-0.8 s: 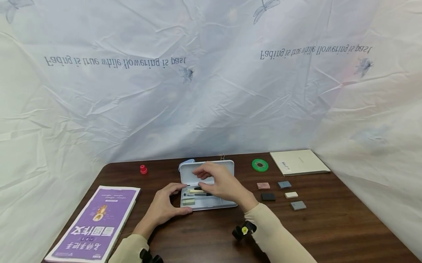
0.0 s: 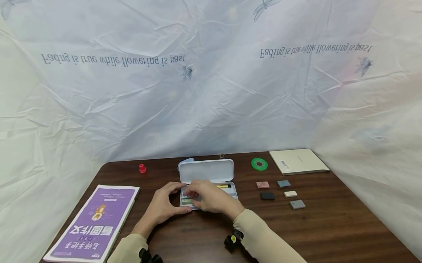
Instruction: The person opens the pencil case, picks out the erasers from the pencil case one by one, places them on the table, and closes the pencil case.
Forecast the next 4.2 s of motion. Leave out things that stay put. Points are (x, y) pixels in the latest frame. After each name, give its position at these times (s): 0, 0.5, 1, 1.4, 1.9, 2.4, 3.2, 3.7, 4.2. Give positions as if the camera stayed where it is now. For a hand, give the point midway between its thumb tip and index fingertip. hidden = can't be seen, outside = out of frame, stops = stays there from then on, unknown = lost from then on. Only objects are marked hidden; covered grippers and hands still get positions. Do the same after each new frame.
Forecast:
small pale greenish-white eraser: (187, 201) (188, 201) (191, 198) (196, 196) (208, 194) (230, 186) (265, 192) (270, 205) (271, 209)
right hand: (188, 201) (186, 205) (190, 202) (194, 200) (205, 198) (228, 189) (266, 195) (271, 208) (269, 213)

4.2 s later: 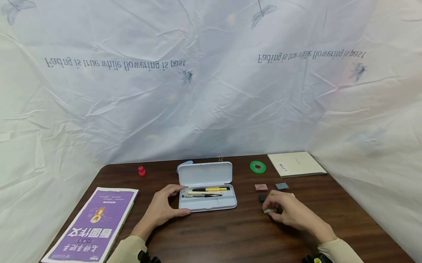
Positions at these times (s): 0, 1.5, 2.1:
right hand: (268, 215) (233, 186) (231, 189)

